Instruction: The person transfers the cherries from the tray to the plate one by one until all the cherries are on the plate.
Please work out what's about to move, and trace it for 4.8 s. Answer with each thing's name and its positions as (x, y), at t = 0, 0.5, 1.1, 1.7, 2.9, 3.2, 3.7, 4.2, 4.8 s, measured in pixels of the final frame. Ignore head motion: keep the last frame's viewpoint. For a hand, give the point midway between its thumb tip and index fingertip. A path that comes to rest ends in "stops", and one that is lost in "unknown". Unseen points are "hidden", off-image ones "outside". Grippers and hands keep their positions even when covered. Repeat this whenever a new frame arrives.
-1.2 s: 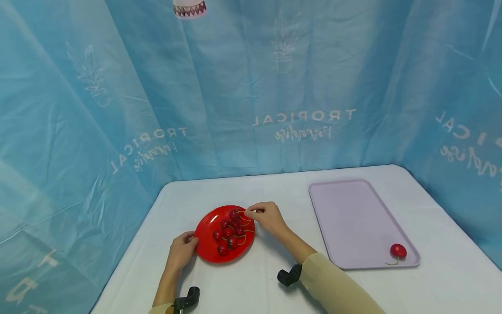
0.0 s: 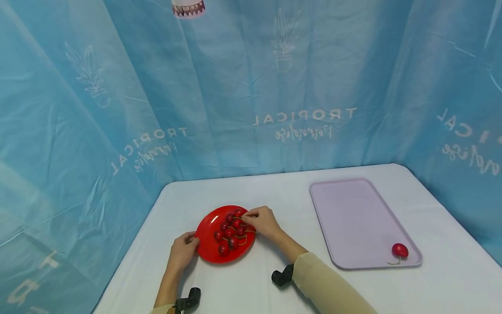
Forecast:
right hand: (244, 218) (247, 217) (256, 219) (271, 223) (297, 234) (303, 238) (318, 244) (338, 250) (366, 261)

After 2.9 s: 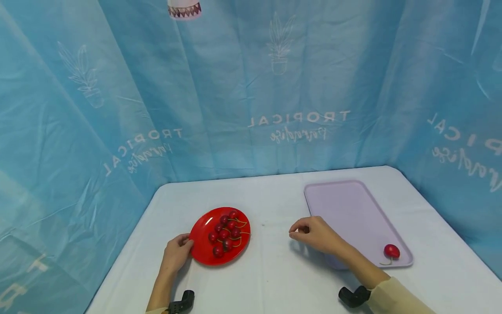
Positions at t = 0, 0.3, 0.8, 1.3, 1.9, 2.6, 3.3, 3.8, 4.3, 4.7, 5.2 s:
bright red cherry: (391, 251) (391, 251) (391, 251) (391, 251) (391, 251) (391, 251) (391, 251) (387, 251) (388, 248) (394, 248) (402, 247)
right hand: (292, 235) (298, 239) (312, 245) (332, 251) (360, 261) (379, 270) (385, 271) (387, 271) (386, 261) (394, 255) (412, 256)

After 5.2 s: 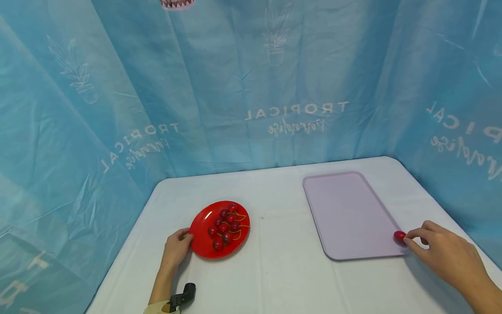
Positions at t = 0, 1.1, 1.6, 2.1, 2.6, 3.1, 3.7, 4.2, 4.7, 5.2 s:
bright red cherry: (400, 237) (371, 223) (343, 218) (316, 218) (301, 219) (289, 219) (276, 218) (253, 221) (234, 226) (221, 228)
right hand: (409, 246) (386, 230) (359, 223) (330, 219) (315, 219) (302, 219) (287, 218) (264, 219) (243, 223) (231, 225)

